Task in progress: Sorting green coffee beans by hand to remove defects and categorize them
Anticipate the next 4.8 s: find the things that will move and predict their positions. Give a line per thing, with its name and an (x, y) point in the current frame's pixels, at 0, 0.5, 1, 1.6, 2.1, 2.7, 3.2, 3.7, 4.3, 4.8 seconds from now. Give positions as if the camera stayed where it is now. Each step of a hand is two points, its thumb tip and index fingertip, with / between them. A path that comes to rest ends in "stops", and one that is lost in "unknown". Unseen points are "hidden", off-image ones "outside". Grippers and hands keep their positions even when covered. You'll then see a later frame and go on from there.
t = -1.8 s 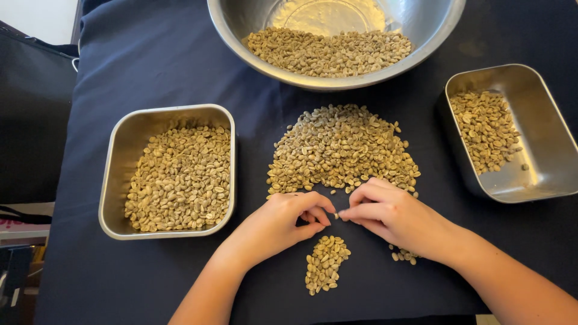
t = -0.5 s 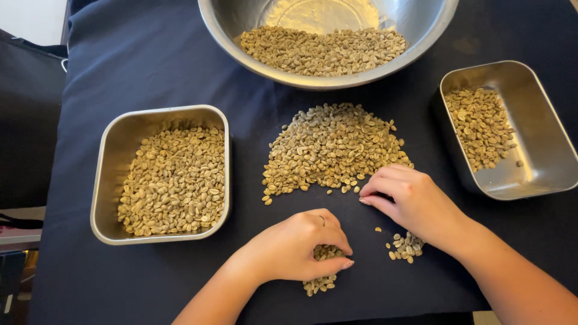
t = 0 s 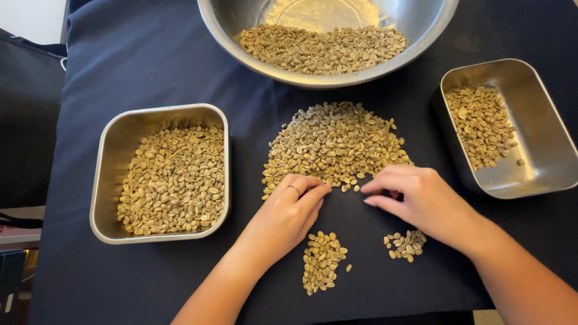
left hand: (324, 200)/(329, 186) (324, 205)/(324, 203) (329, 202)/(327, 207) (307, 196)/(332, 194) (308, 217)/(350, 193) (307, 209)/(330, 201) (309, 232)/(350, 221) (319, 243)/(349, 247) (305, 219)/(333, 214) (306, 217)/(333, 214)
right hand: (367, 204)/(364, 195) (353, 200)/(353, 202) (350, 199)/(348, 202) (351, 201)/(351, 202) (360, 187)/(357, 186) (334, 242)/(324, 234) (366, 243)/(367, 241) (364, 209)/(358, 203) (333, 279)/(328, 275) (329, 278)/(328, 275)

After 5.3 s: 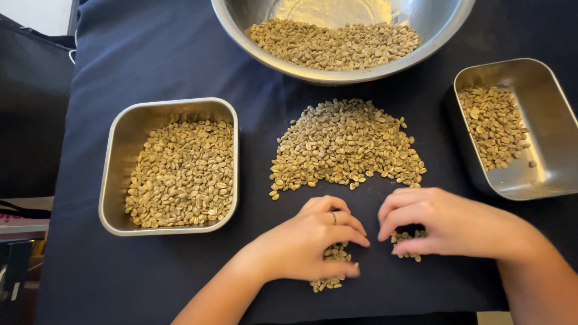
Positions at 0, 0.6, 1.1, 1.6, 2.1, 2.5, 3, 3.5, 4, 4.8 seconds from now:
left hand: (357, 275)/(367, 246) (350, 271)/(347, 269) (328, 196)/(335, 183) (333, 202)/(334, 202) (337, 217)/(337, 192) (332, 212)/(338, 183) (328, 215)/(334, 184) (328, 217)/(333, 183) (330, 212)/(343, 184) (326, 209)/(344, 201)
right hand: (392, 254)/(385, 243) (393, 257)/(401, 258) (362, 204)/(347, 178) (365, 209)/(359, 212) (377, 195)/(370, 195) (362, 203)/(364, 204) (360, 209)/(362, 210) (345, 215)/(348, 217) (394, 244)/(391, 239) (349, 232)/(348, 228)

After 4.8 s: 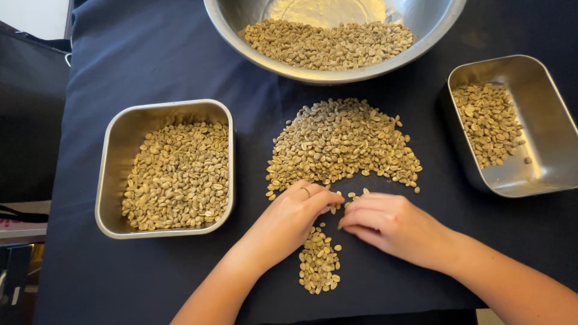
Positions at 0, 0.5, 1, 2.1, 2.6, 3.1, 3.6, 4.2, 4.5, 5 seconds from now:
left hand: (322, 210)/(339, 201) (336, 214)/(337, 201) (329, 207)/(330, 202) (319, 206)/(330, 209) (325, 202)/(343, 192) (320, 220)/(354, 203) (317, 217)/(342, 212) (314, 201)/(331, 194) (331, 209)/(333, 201) (327, 222)/(333, 223)
right hand: (344, 232)/(343, 228) (374, 191)/(364, 190) (344, 229)/(344, 230) (376, 196)/(366, 190) (364, 206)/(366, 203) (382, 210)/(379, 201) (372, 209)/(368, 200) (383, 212)/(377, 202) (362, 212)/(350, 200) (347, 234)/(338, 227)

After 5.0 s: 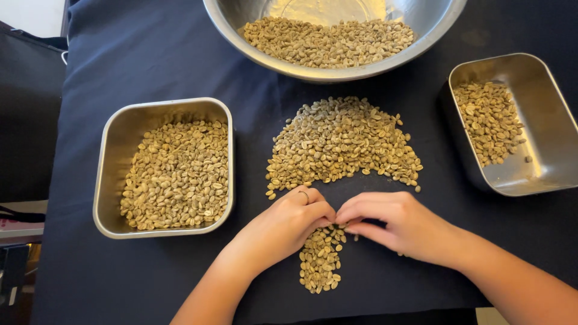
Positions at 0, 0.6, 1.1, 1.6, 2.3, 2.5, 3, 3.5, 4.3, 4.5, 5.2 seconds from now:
left hand: (328, 220)/(333, 222) (341, 233)/(342, 233) (326, 200)/(329, 199) (320, 194)/(331, 182) (319, 192)/(332, 174) (320, 196)/(333, 186) (320, 195)/(337, 200) (311, 193)/(331, 193) (301, 200)/(333, 189) (319, 194)/(340, 194) (313, 185)/(325, 193)
right hand: (347, 233)/(339, 226) (352, 239)/(354, 240) (344, 226)/(353, 225) (354, 204)/(343, 196) (365, 183)/(354, 173) (358, 191)/(349, 191) (372, 190)/(366, 191) (348, 202)/(347, 200) (387, 228)/(383, 224) (363, 207)/(356, 200) (344, 198)/(346, 197)

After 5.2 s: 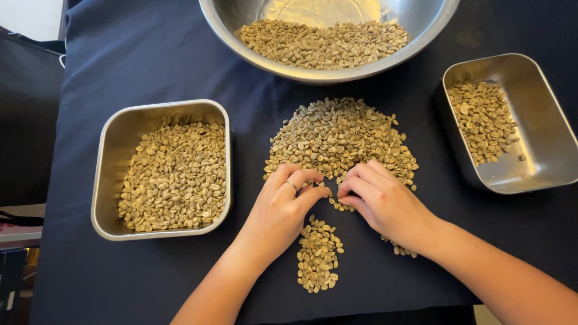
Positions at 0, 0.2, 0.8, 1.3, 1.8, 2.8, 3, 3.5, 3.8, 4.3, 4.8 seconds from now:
left hand: (310, 186)/(321, 193) (310, 189)/(321, 195) (308, 196)/(323, 185) (303, 196)/(323, 184) (308, 195)/(321, 189) (328, 199)/(330, 190) (334, 213)/(337, 191) (315, 196)/(326, 177) (313, 192)/(326, 182) (321, 206)/(333, 202) (322, 209)/(324, 204)
right hand: (341, 198)/(343, 197) (361, 191)/(363, 190) (343, 217)/(341, 203) (356, 233)/(362, 230) (347, 205)/(344, 201) (377, 214)/(370, 212) (363, 215)/(358, 210) (338, 221)/(338, 218) (375, 232)/(380, 227) (359, 211)/(354, 204) (351, 212)/(341, 213)

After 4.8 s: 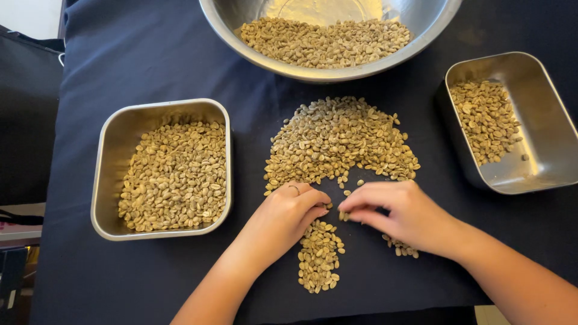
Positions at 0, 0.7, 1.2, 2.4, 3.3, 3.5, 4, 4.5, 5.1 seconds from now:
left hand: (323, 209)/(325, 204) (318, 196)/(323, 195) (319, 197)/(326, 193) (313, 195)/(324, 190) (328, 209)/(326, 203) (331, 209)/(328, 205) (313, 195)/(330, 190) (312, 196)/(331, 189) (316, 200)/(326, 200)
right hand: (352, 213)/(342, 214) (345, 212)/(343, 209) (351, 209)/(353, 214) (354, 194)/(339, 188) (346, 204)/(344, 204) (344, 206)/(341, 207) (347, 204)/(340, 201) (346, 207)/(340, 209) (357, 209)/(351, 202)

